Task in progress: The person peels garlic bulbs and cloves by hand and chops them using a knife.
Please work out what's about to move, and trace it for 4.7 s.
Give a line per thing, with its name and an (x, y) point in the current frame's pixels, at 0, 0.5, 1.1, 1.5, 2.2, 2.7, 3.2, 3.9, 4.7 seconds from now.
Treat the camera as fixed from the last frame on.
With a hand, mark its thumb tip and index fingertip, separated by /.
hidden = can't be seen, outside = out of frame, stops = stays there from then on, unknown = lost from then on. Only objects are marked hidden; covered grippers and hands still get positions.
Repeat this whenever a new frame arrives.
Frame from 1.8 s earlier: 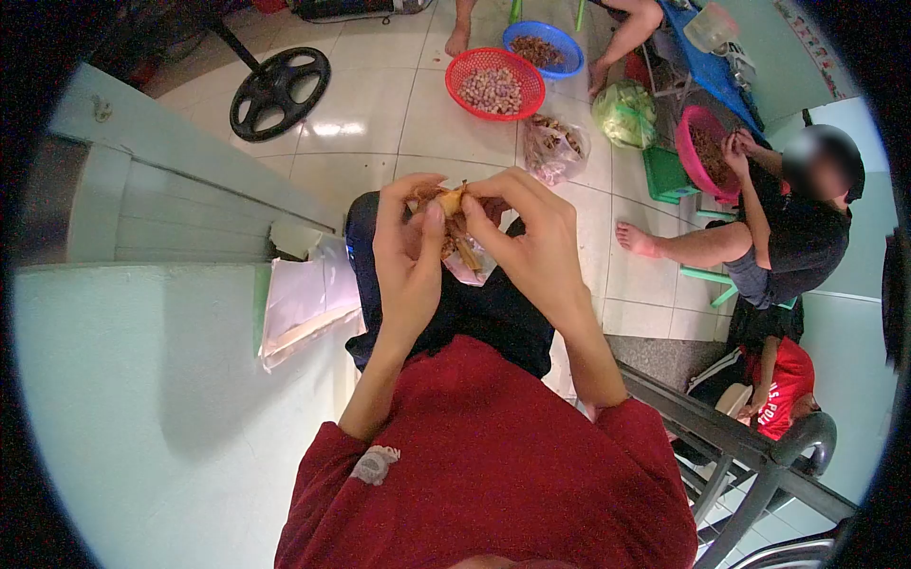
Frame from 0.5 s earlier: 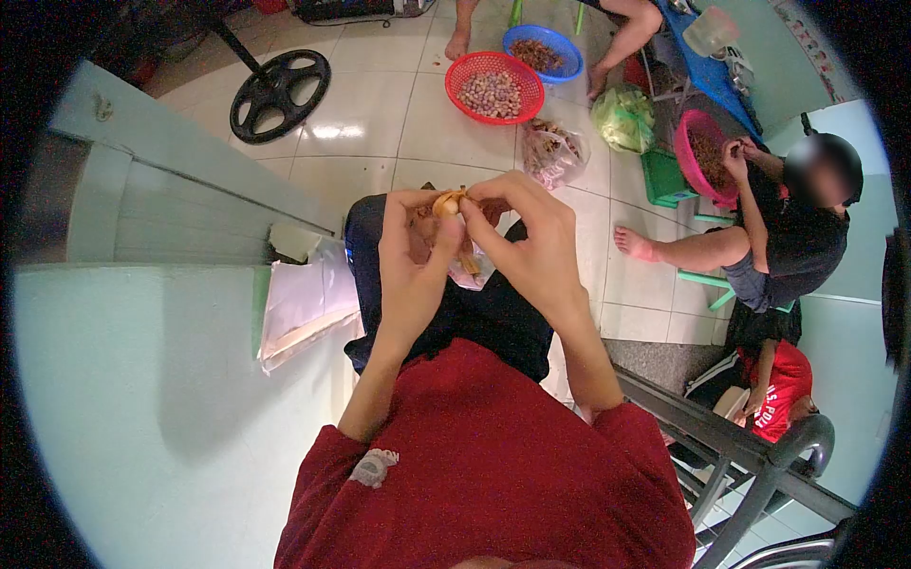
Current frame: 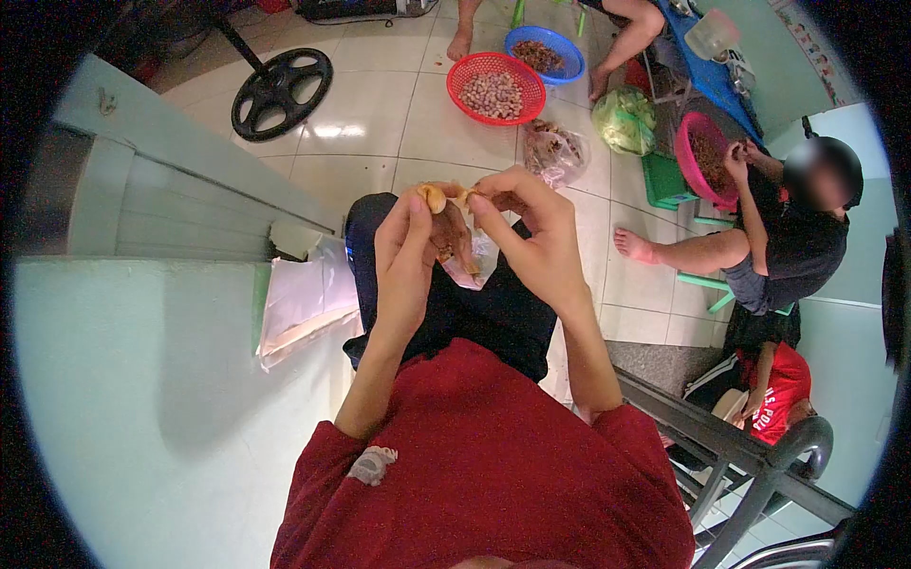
garlic clove with tan skin: (434, 199) (400, 206) (405, 224) (431, 231) (460, 234) (458, 227) (445, 229) (442, 217) (416, 213)
left hand: (415, 196)/(459, 193) (387, 211)/(406, 192) (395, 241)/(394, 209) (442, 254)/(410, 207) (453, 253)/(437, 235) (450, 237)/(434, 204) (453, 242)/(430, 201) (442, 228)/(407, 183) (423, 231)/(390, 197)
right hand: (476, 207)/(479, 193) (464, 219)/(467, 216) (440, 221)/(447, 211) (458, 229)/(457, 211) (477, 249)/(486, 222) (486, 230)/(496, 217) (474, 237)/(486, 222) (493, 217)/(493, 202) (436, 213)/(440, 209)

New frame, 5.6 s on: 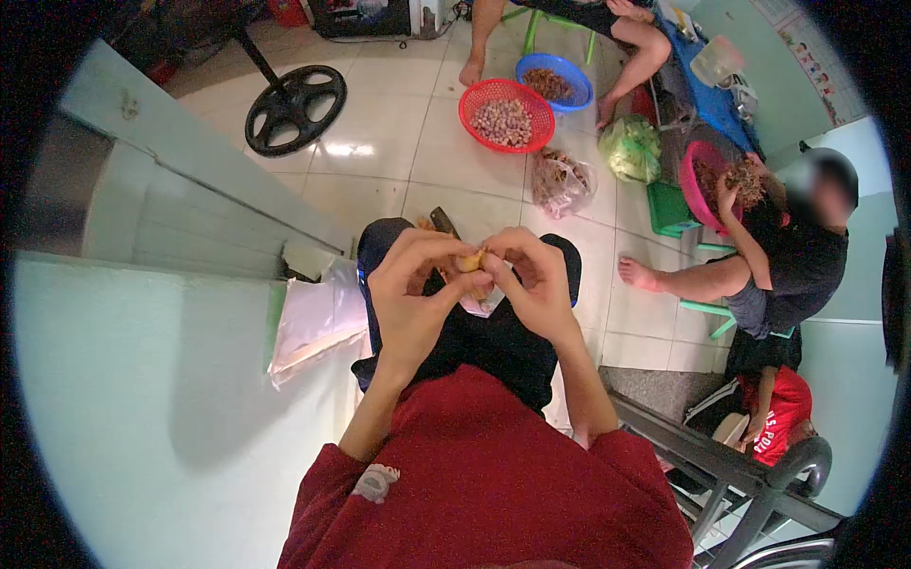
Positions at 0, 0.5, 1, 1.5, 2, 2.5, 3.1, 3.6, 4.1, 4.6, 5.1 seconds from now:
garlic clove with tan skin: (468, 260) (412, 262) (428, 236) (461, 252) (458, 261) (471, 263) (478, 265) (479, 278) (441, 269) (402, 266) (441, 265)
left hand: (484, 277)/(468, 248) (409, 262)/(406, 249) (426, 243)/(425, 226) (457, 261)/(454, 243) (461, 277)/(447, 252) (475, 277)/(460, 250) (481, 281)/(474, 264) (469, 290)/(470, 272) (425, 276)/(460, 261) (376, 271)/(422, 269) (414, 260)/(456, 268)
right hand: (480, 268)/(482, 251) (507, 192)/(496, 198) (522, 166)/(519, 155) (517, 272)/(515, 255) (482, 271)/(484, 251) (489, 268)/(501, 255) (499, 259)/(500, 247) (506, 268)/(498, 264) (492, 277)/(487, 268) (449, 242)/(460, 244) (461, 268)/(460, 244)

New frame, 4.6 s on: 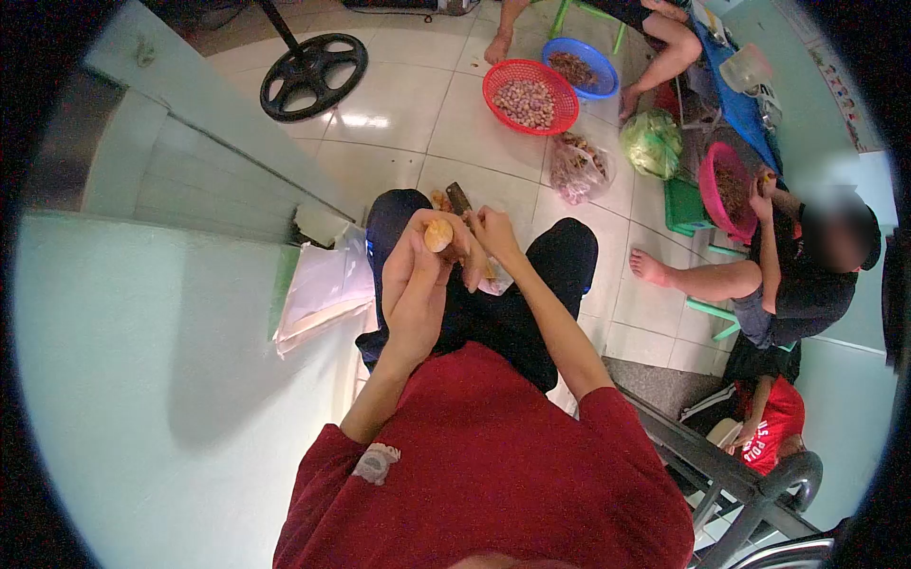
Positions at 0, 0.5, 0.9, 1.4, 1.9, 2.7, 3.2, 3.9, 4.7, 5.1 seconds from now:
garlic clove with tan skin: (437, 233) (478, 236) (505, 240) (510, 245) (516, 246) (514, 239) (519, 234) (486, 227) (441, 214) (493, 234)
left hand: (409, 236)/(457, 239) (450, 228)/(491, 241) (478, 229)/(496, 221) (510, 253)/(505, 232) (516, 256)/(505, 248) (496, 223)/(507, 222) (519, 239)/(524, 227) (480, 225)/(497, 218) (434, 217)/(444, 197) (492, 242)/(495, 220)
right hand: (467, 217)/(478, 220) (498, 241)/(500, 216) (518, 252)/(522, 233) (524, 255)/(530, 239) (522, 258)/(542, 242) (536, 247)/(545, 229) (546, 249)/(551, 238) (534, 242)/(536, 226) (475, 209)/(475, 191) (508, 248)/(512, 227)

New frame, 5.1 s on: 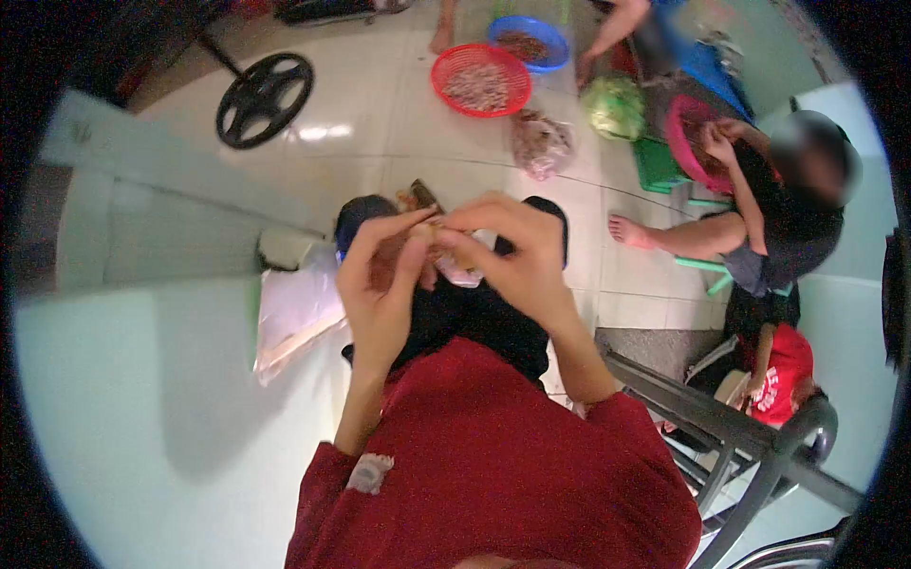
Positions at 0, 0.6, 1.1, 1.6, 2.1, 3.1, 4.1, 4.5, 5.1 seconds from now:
garlic clove with tan skin: (424, 232) (469, 238) (477, 246) (485, 251) (478, 252) (473, 261) (460, 256) (466, 265) (461, 254)
left hand: (424, 240)/(424, 217) (463, 238)/(464, 218) (468, 242)/(470, 227) (477, 246)/(477, 233) (473, 251)/(474, 235) (461, 263)/(478, 241) (453, 263)/(457, 231) (472, 276)/(473, 236) (465, 259)/(472, 216)
right hand: (443, 244)/(443, 221) (492, 254)/(495, 239) (506, 262)/(502, 247) (511, 269)/(509, 254) (504, 268)/(506, 255) (500, 268)/(492, 262) (488, 273)/(500, 252) (479, 277)/(493, 256) (476, 263)/(477, 251)

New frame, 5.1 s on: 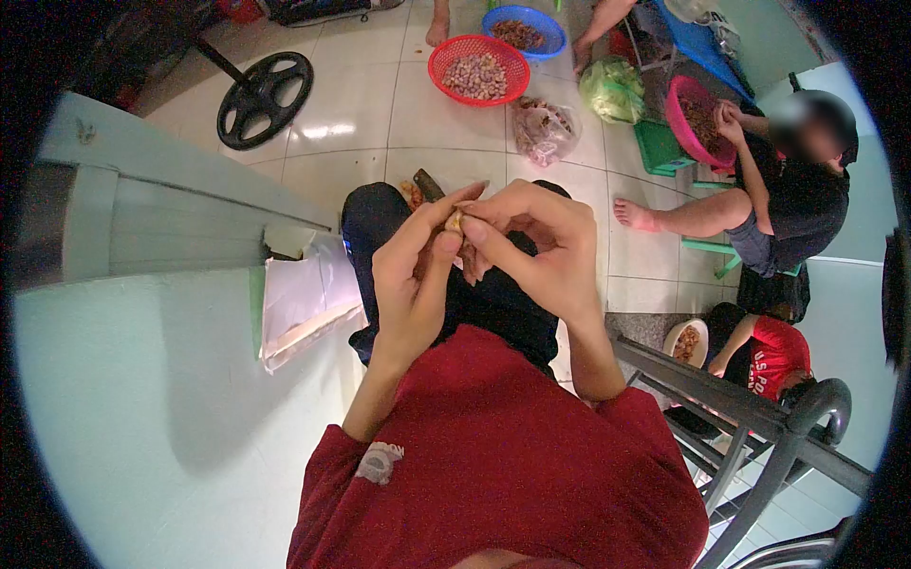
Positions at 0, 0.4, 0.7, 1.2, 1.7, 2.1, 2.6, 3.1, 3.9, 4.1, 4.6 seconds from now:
garlic clove with tan skin: (455, 223) (450, 220) (446, 212) (440, 206) (439, 209) (440, 212) (441, 212) (436, 219) (440, 216) stops
left hand: (459, 228)/(465, 187) (449, 222)/(461, 184) (443, 219)/(451, 186) (439, 219)/(424, 210) (419, 213)/(431, 199) (422, 217)/(429, 207) (425, 218)/(426, 200) (446, 231)/(425, 201) (437, 229)/(436, 192) (442, 227)/(441, 191) (442, 223)/(443, 189)
right hand: (470, 231)/(471, 219) (471, 228)/(467, 221) (468, 225)/(467, 212) (465, 223)/(469, 201) (466, 210)/(474, 188) (460, 219)/(465, 193) (465, 207)/(470, 189) (464, 215)/(471, 195) (469, 214)/(475, 204) (474, 214)/(476, 209) (474, 215)/(475, 212)

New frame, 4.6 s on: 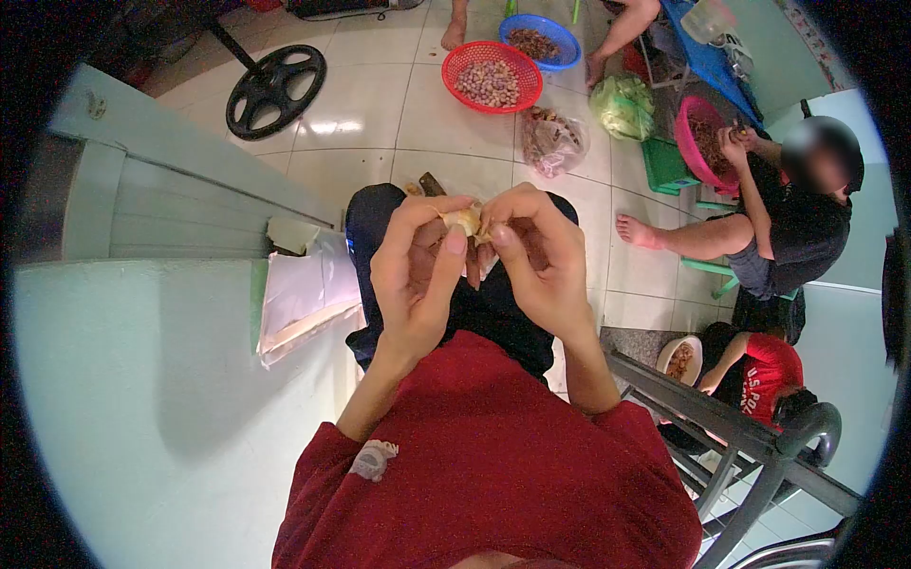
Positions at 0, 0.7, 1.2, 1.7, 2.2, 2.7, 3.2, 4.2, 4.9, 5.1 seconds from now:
garlic clove with tan skin: (463, 222) (454, 231) (452, 224) (450, 219) (453, 214) (431, 210) (364, 223) (426, 216) (408, 218) (409, 210)
left hand: (458, 232)/(462, 198) (451, 238)/(443, 209) (455, 239)/(440, 208) (448, 230)/(434, 218) (445, 232)/(431, 208) (418, 218)/(414, 201) (355, 225)/(351, 213) (416, 222)/(412, 206) (406, 221)/(402, 207) (409, 215)/(395, 199)
right hand: (490, 226)/(491, 223) (483, 239)/(488, 228) (473, 234)/(480, 210) (473, 230)/(466, 204) (474, 223)/(482, 198) (488, 205)/(481, 198) (448, 214)/(454, 211) (441, 221)/(438, 201) (441, 204)/(445, 196) (433, 207)/(429, 196)

